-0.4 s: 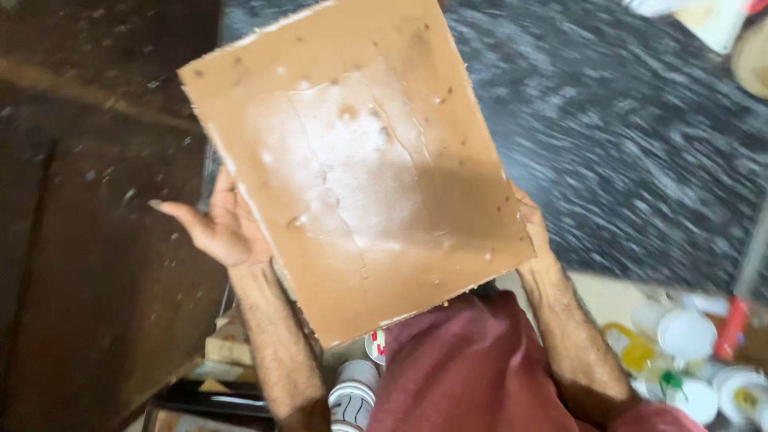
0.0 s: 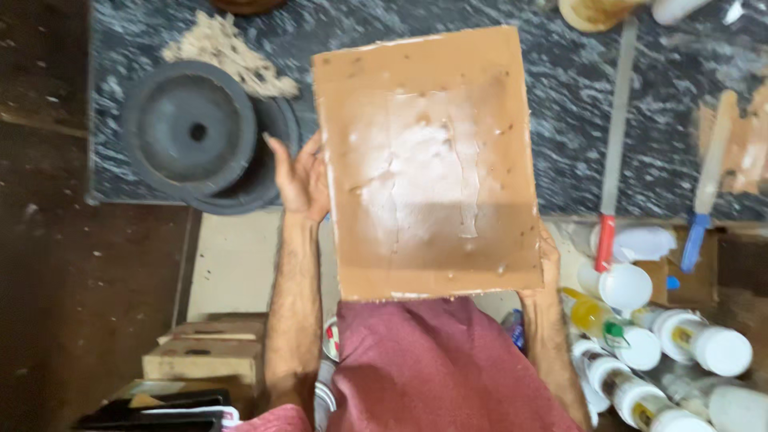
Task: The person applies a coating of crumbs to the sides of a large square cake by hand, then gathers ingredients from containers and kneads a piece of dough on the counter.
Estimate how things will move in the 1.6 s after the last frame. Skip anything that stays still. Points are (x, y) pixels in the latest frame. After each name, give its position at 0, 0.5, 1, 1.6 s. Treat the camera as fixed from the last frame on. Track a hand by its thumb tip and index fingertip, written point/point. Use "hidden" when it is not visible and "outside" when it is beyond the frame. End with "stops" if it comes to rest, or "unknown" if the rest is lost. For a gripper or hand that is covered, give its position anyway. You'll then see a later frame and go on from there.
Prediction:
large square chocolate-frosted cake: (426, 164) (487, 218) (458, 172) (425, 122)
left hand: (265, 145)/(332, 128) (376, 244)/(421, 235) (377, 258)/(413, 243) (365, 256)/(408, 222)
right hand: (529, 230)/(519, 210) (562, 283)/(554, 267) (539, 268)/(529, 266) outside

